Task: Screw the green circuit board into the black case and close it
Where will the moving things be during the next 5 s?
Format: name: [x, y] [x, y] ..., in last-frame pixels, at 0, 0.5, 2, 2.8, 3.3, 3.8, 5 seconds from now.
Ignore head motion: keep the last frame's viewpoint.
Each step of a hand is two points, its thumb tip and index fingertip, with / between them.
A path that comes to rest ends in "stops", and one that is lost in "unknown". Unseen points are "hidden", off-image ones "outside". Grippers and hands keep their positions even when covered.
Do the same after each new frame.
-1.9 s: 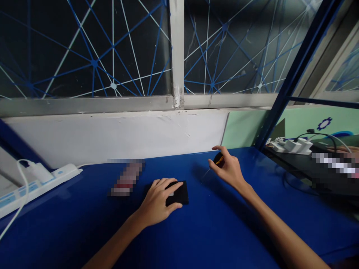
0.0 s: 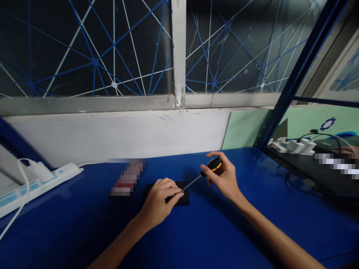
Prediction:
black rectangular case: [170, 194] [170, 194] [170, 194] [171, 196] [164, 207] [166, 211] [176, 191]
black and yellow screwdriver: [206, 172] [212, 166] [206, 171] [210, 167] [211, 166] [213, 166] [215, 162]
left hand: [182, 192]/[184, 196] [181, 190]/[185, 191] [182, 195]/[184, 184] [181, 203]/[178, 182] [159, 186]/[173, 177] [150, 208]/[181, 192] [187, 202]/[184, 178]
right hand: [202, 166]/[207, 157] [210, 160]/[215, 152] [203, 165]/[209, 157] [208, 161]/[215, 153] [209, 160]/[215, 153] [210, 159]/[216, 152] [214, 156]/[221, 149]

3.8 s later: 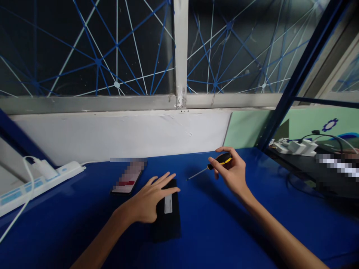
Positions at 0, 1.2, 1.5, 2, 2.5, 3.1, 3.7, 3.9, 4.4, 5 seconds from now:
black rectangular case: [167, 209] [177, 189] stops
left hand: [151, 206]/[182, 191] [187, 201]/[185, 177] [185, 197]/[183, 174] stops
right hand: [211, 159]/[217, 152] [215, 155]/[221, 149] stops

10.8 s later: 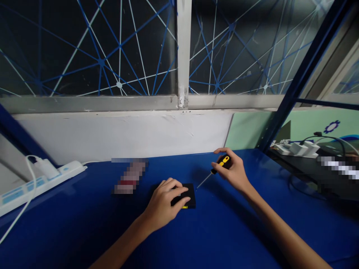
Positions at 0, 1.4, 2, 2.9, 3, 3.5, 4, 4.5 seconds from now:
black rectangular case: [176, 197] [176, 197] [176, 197] [176, 185] stops
left hand: [188, 197]/[190, 191] [186, 193]/[187, 195] [192, 215]/[190, 183] [184, 191]/[182, 173] stops
right hand: [213, 163]/[215, 155] [209, 164]/[213, 157] [212, 162]/[215, 155] [217, 159]/[222, 152] [217, 159]/[222, 152] [217, 160]/[221, 152] stops

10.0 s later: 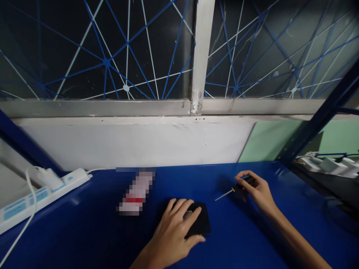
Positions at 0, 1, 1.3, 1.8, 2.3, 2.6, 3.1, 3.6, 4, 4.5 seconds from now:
black and yellow screwdriver: [237, 188] [234, 186] [234, 192] [232, 206] [230, 207] [231, 208] [233, 212] [234, 212] stops
left hand: [203, 239]/[204, 209] [207, 241]/[205, 205] [213, 237]/[208, 201] [207, 239]/[205, 204] [208, 239]/[206, 205] [208, 240]/[206, 205] [214, 245]/[208, 206] [200, 209]/[194, 189] [190, 199]/[187, 184] [213, 249]/[213, 210]
right hand: [236, 177]/[239, 178] [238, 188]/[245, 186] [233, 192]/[232, 194] [230, 204]/[232, 211] [229, 206]/[231, 213] [229, 206]/[231, 212] [231, 217]/[236, 216] [232, 211]/[241, 220] [232, 210]/[242, 221] [234, 217]/[241, 216]

